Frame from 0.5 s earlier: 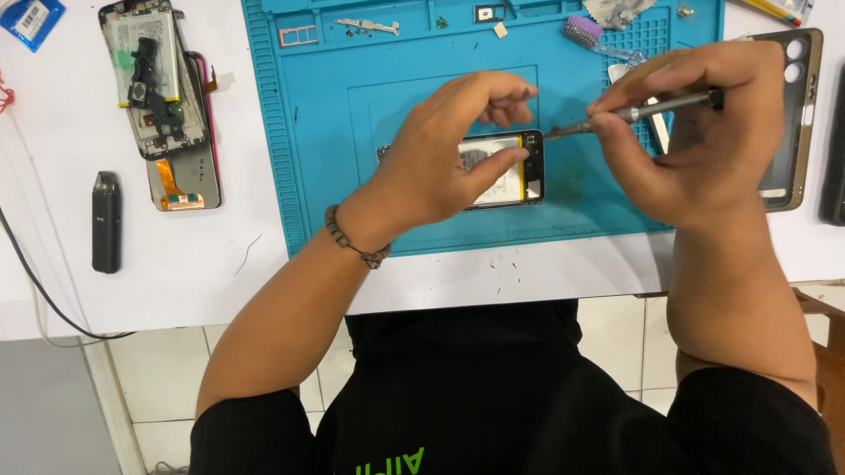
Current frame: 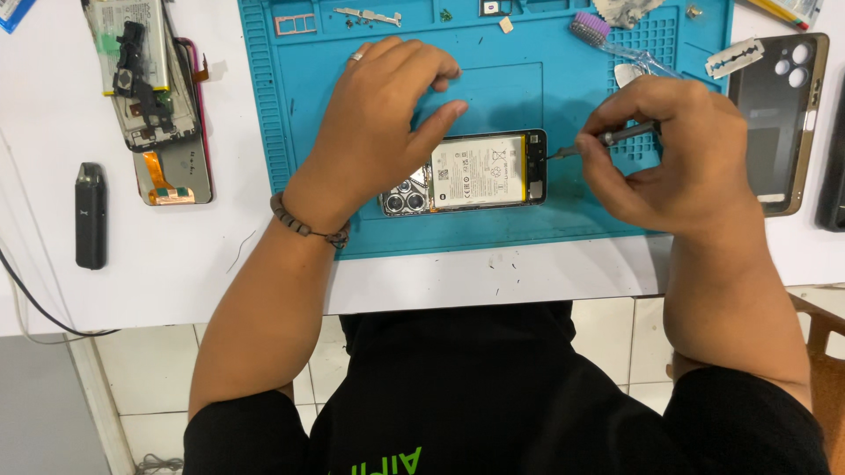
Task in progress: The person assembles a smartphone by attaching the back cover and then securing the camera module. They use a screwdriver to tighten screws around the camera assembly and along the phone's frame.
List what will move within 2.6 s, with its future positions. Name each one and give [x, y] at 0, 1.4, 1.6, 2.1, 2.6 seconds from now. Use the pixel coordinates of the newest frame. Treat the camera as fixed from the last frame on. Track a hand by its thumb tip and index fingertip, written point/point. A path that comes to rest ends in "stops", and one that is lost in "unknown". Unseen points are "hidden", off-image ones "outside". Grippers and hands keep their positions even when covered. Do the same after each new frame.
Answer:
silver precision screwdriver: [609, 137] [584, 159] [585, 153] stops
left hand: [459, 102]/[450, 86] outside/[421, 16] [407, 2]/[429, 13] outside/[428, 21] [441, 5]/[434, 21]
right hand: [585, 135]/[593, 134] [560, 138]/[586, 144] [573, 155]/[569, 136] [542, 149]/[582, 131] [564, 145]/[573, 132]

